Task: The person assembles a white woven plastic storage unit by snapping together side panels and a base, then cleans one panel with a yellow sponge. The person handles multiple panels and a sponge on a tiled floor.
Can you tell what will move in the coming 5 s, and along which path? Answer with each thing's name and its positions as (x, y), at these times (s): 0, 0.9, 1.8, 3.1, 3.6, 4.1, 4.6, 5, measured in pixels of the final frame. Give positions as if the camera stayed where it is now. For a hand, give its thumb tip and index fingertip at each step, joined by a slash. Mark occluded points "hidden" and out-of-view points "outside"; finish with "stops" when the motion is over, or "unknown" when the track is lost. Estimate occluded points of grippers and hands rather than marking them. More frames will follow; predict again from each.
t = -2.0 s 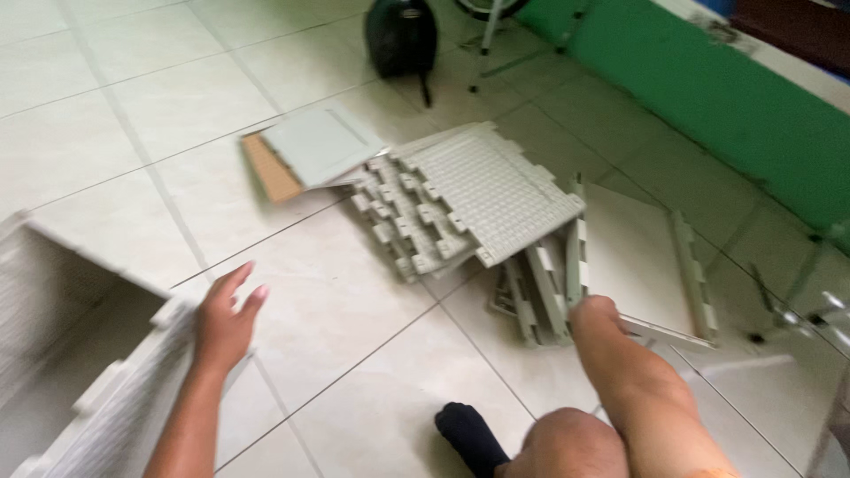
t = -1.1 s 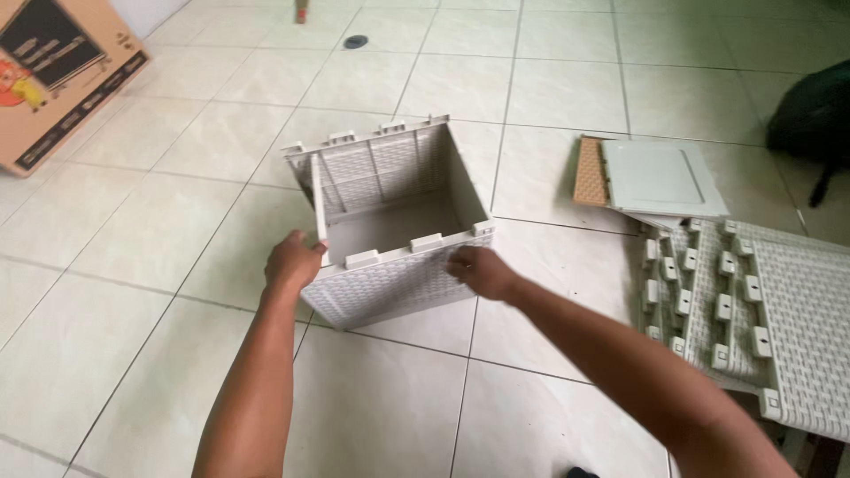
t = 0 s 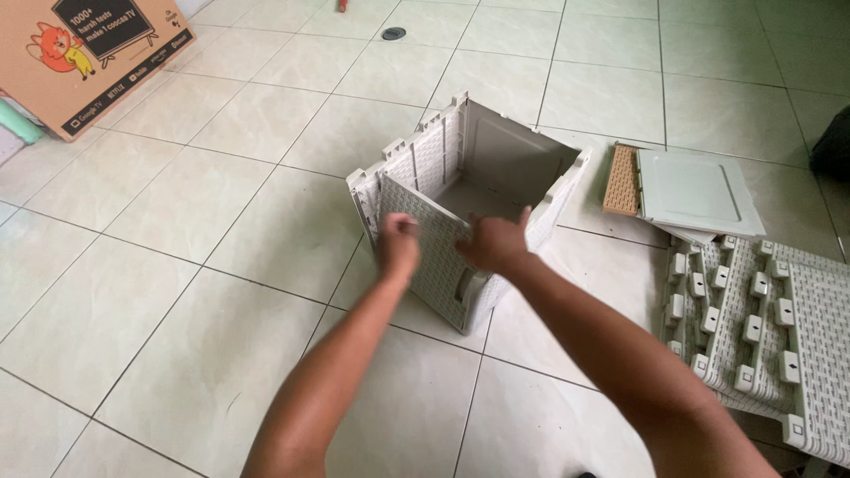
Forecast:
white woven door panel with handle slot: (432, 259) (412, 271) (414, 277) (780, 141) (734, 191) (793, 163) (792, 190) (792, 190)
white woven side panel with tabs: (534, 239) (547, 236) (547, 236) (547, 236) (514, 240) (543, 220) (545, 212) (553, 210)
white woven side panel with tabs: (418, 166) (416, 180) (422, 170) (478, 185) (478, 185) (478, 185) (478, 185) (490, 167)
white storage unit base with smooth back panel: (489, 206) (482, 232) (482, 232) (482, 232) (482, 232) (482, 232) (482, 232) (497, 221)
left hand: (413, 219)/(409, 218) (368, 218)/(348, 200) (378, 205)/(376, 192) (530, 245)/(525, 232) (519, 259)/(507, 219) (546, 254)/(527, 207) (545, 257)/(522, 220) (532, 241)/(537, 218)
right hand: (463, 247)/(474, 222) (446, 270)/(442, 251) (424, 281)/(435, 268) (705, 203)/(697, 202) (668, 235)/(673, 232) (747, 233)/(721, 223) (573, 271)/(574, 264) (573, 260)/(569, 272)

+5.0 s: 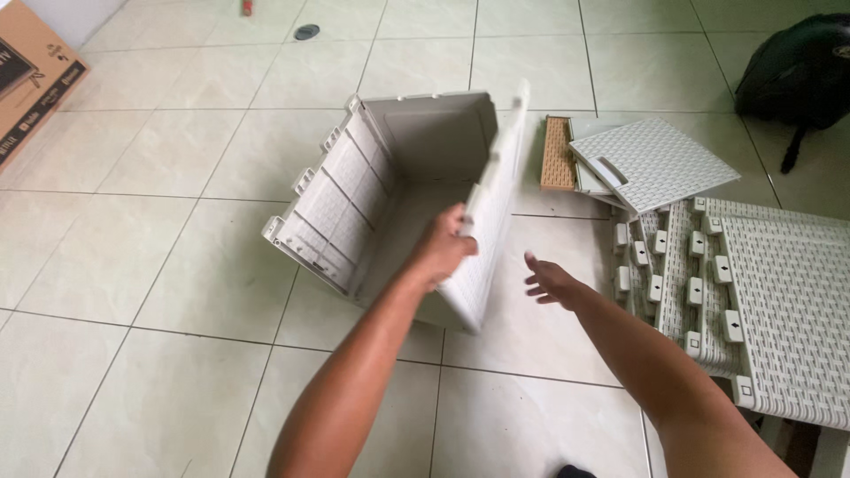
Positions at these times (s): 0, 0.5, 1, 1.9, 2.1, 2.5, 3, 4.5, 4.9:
white woven side panel with tabs: (489, 212) (432, 184) (410, 209) (401, 221) (402, 218) (413, 220) (406, 222) (379, 156) (436, 150)
white woven side panel with tabs: (332, 206) (385, 315) (418, 332) (420, 341) (424, 338) (430, 338) (426, 338) (425, 314) (425, 314)
white storage unit base with smooth back panel: (414, 239) (502, 274) (504, 255) (497, 259) (496, 241) (502, 245) (496, 247) (500, 279) (500, 279)
left hand: (475, 245)/(478, 221) (366, 201)/(375, 179) (349, 236)/(356, 234) (343, 253)/(349, 251) (346, 252)/(352, 248) (351, 249)/(356, 247) (347, 249)/(349, 250) (309, 211)/(312, 202) (377, 207)/(376, 194)
right hand: (528, 254)/(528, 266) (514, 202)/(512, 218) (488, 202)/(510, 204) (479, 210)/(500, 211) (495, 246)/(505, 213) (500, 279)/(508, 223) (494, 281)/(511, 230) (504, 177)/(488, 186) (536, 187)/(524, 176)

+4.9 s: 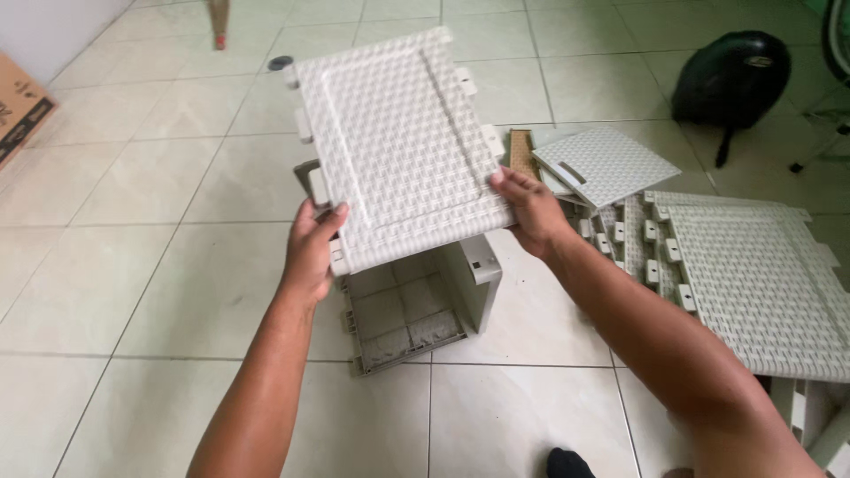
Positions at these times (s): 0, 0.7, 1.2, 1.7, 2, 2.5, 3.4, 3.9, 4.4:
white woven side panel with tabs: (396, 149) (575, 193) (484, 228) (479, 248) (478, 248) stops
white woven side panel with tabs: (402, 312) (383, 279) (318, 246) (311, 243) (305, 238) (319, 236) (233, 298) (229, 299) (265, 286)
white storage unit base with smooth back panel: (471, 272) (443, 215) (379, 199) (380, 198) (367, 200) (407, 206) (344, 270) (319, 254) (318, 242)
left hand: (342, 208)/(341, 196) (492, 285)/(476, 236) (378, 256)/(352, 217) (374, 253)/(341, 218) (345, 259)/(319, 228) (400, 299)/(382, 255) (190, 331)/(157, 304) (220, 299)/(176, 268) (320, 267)/(262, 275)
right hand: (495, 177)/(484, 169) (616, 225)/(628, 217) (529, 250)/(536, 241) (514, 296)/(530, 279) (506, 286)/(525, 268) (384, 237)/(418, 229) (405, 256)/(403, 265) (411, 251)/(424, 228) (356, 305)/(349, 271)

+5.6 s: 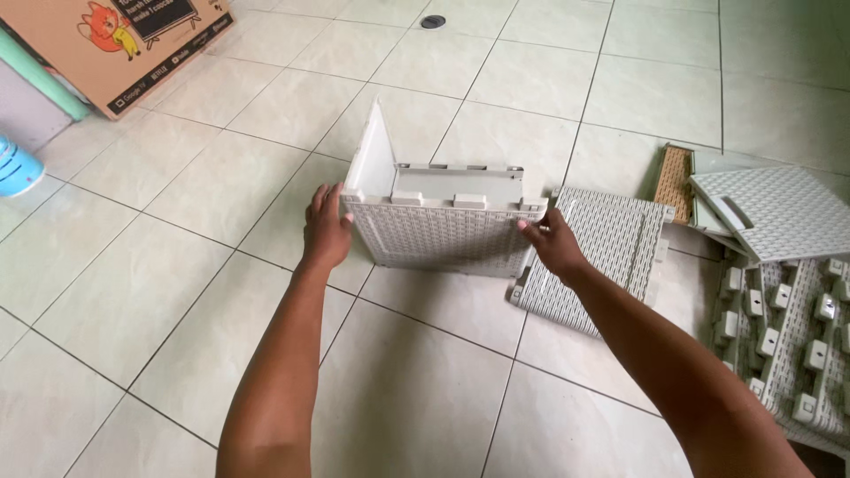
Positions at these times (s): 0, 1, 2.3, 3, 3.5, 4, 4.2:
white woven side panel with tabs: (442, 235) (418, 181) (498, 168) (488, 165) (478, 172) (490, 172) (490, 173)
white storage unit base with smooth back panel: (458, 186) (400, 255) (429, 236) (423, 229) (409, 227) (417, 221) (418, 218)
left hand: (349, 211)/(339, 181) (390, 261)/(386, 272) (442, 246)/(403, 194) (447, 249)/(406, 200) (444, 252)/(404, 203) (458, 281)/(453, 257) (446, 276)/(444, 256)
right hand: (524, 221)/(532, 216) (492, 192)/(489, 203) (486, 231)/(479, 229) (464, 242)/(461, 234) (462, 238)/(456, 236) (459, 243)/(451, 248) (460, 242)/(453, 243)

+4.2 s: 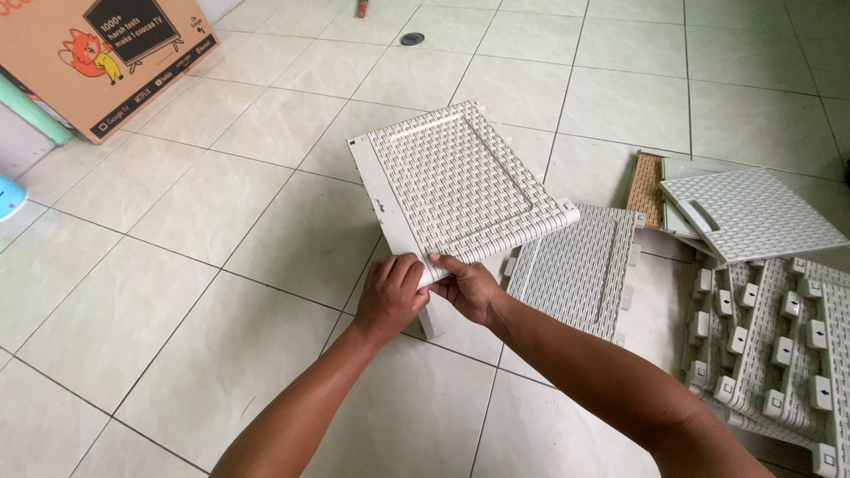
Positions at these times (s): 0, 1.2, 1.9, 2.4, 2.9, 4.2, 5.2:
white woven side panel with tabs: (462, 186) (468, 191) (424, 191) (423, 173) (419, 150) (396, 171) (391, 168)
white storage unit base with smooth back panel: (394, 232) (398, 236) (385, 275) (421, 280) (462, 241) (468, 242) (473, 228)
left hand: (424, 288)/(420, 268) (420, 288)/(419, 275) (300, 229)/(281, 225) (292, 227)/(315, 225) (368, 212)/(369, 206) (439, 261)/(436, 255) (440, 272)/(440, 270)
right hand: (437, 254)/(431, 254) (442, 259)/(435, 260) (464, 257)/(457, 246) (525, 224)/(513, 231) (571, 183)/(596, 157) (454, 277)/(448, 268) (450, 277)/(451, 269)

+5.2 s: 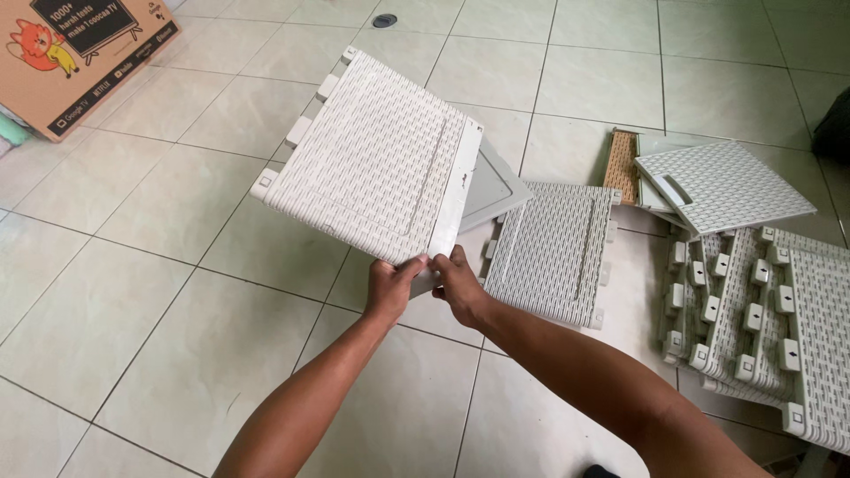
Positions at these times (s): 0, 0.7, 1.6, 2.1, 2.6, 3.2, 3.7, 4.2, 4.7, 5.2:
white woven side panel with tabs: (368, 157) (381, 163) (367, 177) (362, 181) (374, 170) (373, 194) (358, 203) (356, 198) (317, 213) (383, 190)
white storage unit base with smooth back panel: (454, 212) (461, 230) (412, 266) (405, 269) (410, 263) (392, 283) (387, 290) (382, 290) (428, 286) (442, 307)
left hand: (423, 258)/(424, 256) (407, 279)/(406, 255) (321, 261)/(320, 245) (299, 236)/(290, 234) (310, 223)/(288, 226) (517, 222)/(510, 214) (506, 222)/(491, 222) (504, 218)/(492, 218) (473, 197)/(462, 201) (507, 229)/(486, 235)
right hand: (434, 263)/(435, 255) (510, 229)/(499, 232) (497, 218)/(491, 221) (489, 225)/(486, 229) (500, 227)/(497, 233) (497, 248)/(496, 252) (490, 256)/(490, 256) (491, 255)/(488, 257) (478, 285)/(488, 288) (491, 335)/(503, 301)

